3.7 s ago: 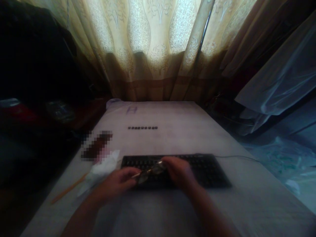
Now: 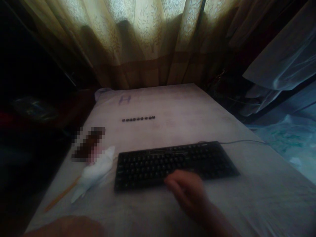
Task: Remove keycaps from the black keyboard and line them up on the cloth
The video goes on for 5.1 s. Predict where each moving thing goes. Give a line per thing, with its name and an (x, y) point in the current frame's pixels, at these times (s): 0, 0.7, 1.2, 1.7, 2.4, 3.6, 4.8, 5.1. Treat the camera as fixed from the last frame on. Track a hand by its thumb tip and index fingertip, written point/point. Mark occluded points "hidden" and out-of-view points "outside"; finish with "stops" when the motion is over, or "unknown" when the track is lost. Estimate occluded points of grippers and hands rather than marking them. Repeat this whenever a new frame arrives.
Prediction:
wire keycap puller: (174, 153) (174, 153) (174, 153) (171, 150) (172, 136) (177, 132) (172, 136) (174, 141)
right hand: (169, 182)/(166, 189) (175, 172)/(173, 180) (181, 155)/(176, 156) (180, 152)/(177, 155) (177, 144)/(171, 140) (176, 143)/(174, 139) (173, 145)/(170, 144) (175, 147)/(172, 147)

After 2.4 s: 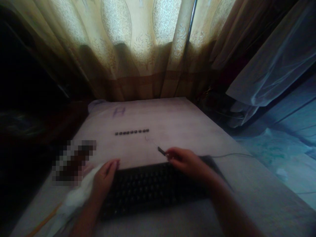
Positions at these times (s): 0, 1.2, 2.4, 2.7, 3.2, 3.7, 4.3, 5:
wire keycap puller: (166, 155) (170, 149) (165, 154) (168, 160) (170, 159) (166, 158) (168, 155) (170, 155)
right hand: (171, 161)/(165, 157) (170, 159)/(169, 155) (167, 162)/(164, 160) (170, 164)/(167, 164) (168, 167)/(166, 167) (166, 164)/(162, 163) stops

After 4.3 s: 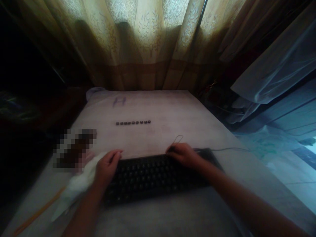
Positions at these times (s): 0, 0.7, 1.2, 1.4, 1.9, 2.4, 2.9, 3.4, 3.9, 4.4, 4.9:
wire keycap puller: (173, 145) (174, 145) (163, 148) (168, 147) (166, 148) (171, 145) (176, 140) (172, 136) (161, 143) (161, 147) (164, 168)
black keycap: hidden hidden hidden hidden hidden hidden (169, 153) (163, 151) (150, 158) (148, 157) (143, 154)
left hand: (119, 153)/(121, 151) (120, 153)/(121, 151) (119, 153)/(120, 151) (119, 153)/(120, 151) (119, 153)/(121, 151) (120, 154)/(121, 152) (120, 153)/(121, 151) (124, 155)/(124, 151) (148, 162)/(149, 157) (146, 162)/(149, 158) (143, 157)/(143, 154)
right hand: (168, 154)/(166, 155) (168, 153)/(166, 154) (164, 154)/(164, 156) (167, 154)/(166, 156) (166, 155)/(166, 156) (168, 152)/(168, 156) (171, 146)/(169, 148) (164, 145)/(162, 147) (154, 153)/(153, 159) (152, 155)/(150, 154) (158, 153)/(150, 152)

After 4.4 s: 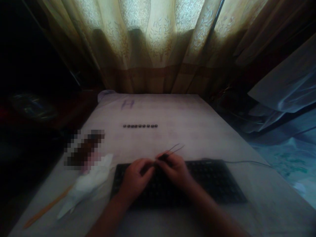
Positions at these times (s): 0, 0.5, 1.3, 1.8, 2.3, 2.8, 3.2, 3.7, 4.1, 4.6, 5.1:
black keyboard: (174, 182) (174, 182) (174, 182) (174, 182) (174, 182) (174, 182) (174, 182) (175, 184) (175, 180) (162, 186) (168, 193)
wire keycap puller: (168, 153) (170, 177) hidden hidden hidden hidden hidden hidden hidden hidden hidden
black keycap: (154, 164) (149, 160) (151, 162) (164, 134) (161, 125) stops
left hand: (151, 168)/(154, 163) (148, 162)/(148, 158) (150, 164)/(152, 161) (123, 150)/(125, 148) (119, 149)/(123, 150) (120, 150)/(124, 151) (120, 150)/(125, 151) (121, 151)/(126, 151) (117, 167)/(124, 162) (114, 170)/(121, 162) (116, 173)/(121, 165)
right hand: (158, 161)/(156, 160) (164, 160)/(156, 158) (155, 167)/(149, 161) (166, 138)/(163, 136) (162, 125)/(160, 125) (161, 126)/(160, 125) (163, 126)/(160, 123) (212, 147)/(210, 145) (219, 161)/(214, 156) (202, 164)/(195, 158) (160, 187)/(150, 180)

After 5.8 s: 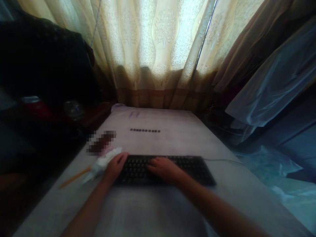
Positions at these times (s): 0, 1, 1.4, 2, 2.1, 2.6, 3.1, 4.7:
black keyboard: (163, 170) (161, 178) (160, 177) (163, 176) (162, 177) (163, 175) (161, 177) (161, 177)
wire keycap puller: hidden (177, 148) (171, 151) (172, 150) (172, 150) (177, 142) (171, 146) (168, 168)
black keycap: hidden hidden hidden hidden hidden (168, 150) (160, 155) (157, 155)
left hand: (127, 155)/(129, 154) (124, 155)/(126, 157) (127, 156)/(128, 157) (147, 189)/(148, 160) (146, 188)/(147, 160) (147, 185)/(148, 159) (160, 165)/(160, 158) (156, 159)/(157, 157)
right hand: (153, 170)/(151, 170) (172, 152)/(171, 152) (168, 155)/(168, 157) (168, 154)/(168, 157) (169, 153)/(168, 156) (171, 146)/(170, 149) (164, 152)/(162, 155) (169, 158)/(166, 162)

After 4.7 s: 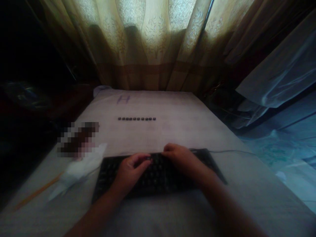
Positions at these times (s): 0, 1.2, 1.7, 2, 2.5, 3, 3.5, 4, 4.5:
wire keycap puller: (165, 168) hidden hidden hidden hidden hidden (157, 164) (197, 130) (185, 136)
black keycap: (149, 159) (162, 118) (159, 118) stops
left hand: (150, 161)/(150, 157) (121, 142)/(124, 142) (121, 142)/(125, 143) (121, 143)/(124, 144) (122, 142)/(125, 143) (124, 143)/(126, 143) (123, 144)/(126, 143) (127, 148)/(129, 145) (153, 196)/(154, 155)
right hand: (167, 156)/(163, 159) (164, 122)/(161, 121) (160, 119)/(158, 118) (160, 119)/(158, 118) (166, 122)/(163, 120) (172, 154)/(163, 153) (169, 155)/(164, 155) (186, 137)/(184, 135) (178, 147)/(176, 144)

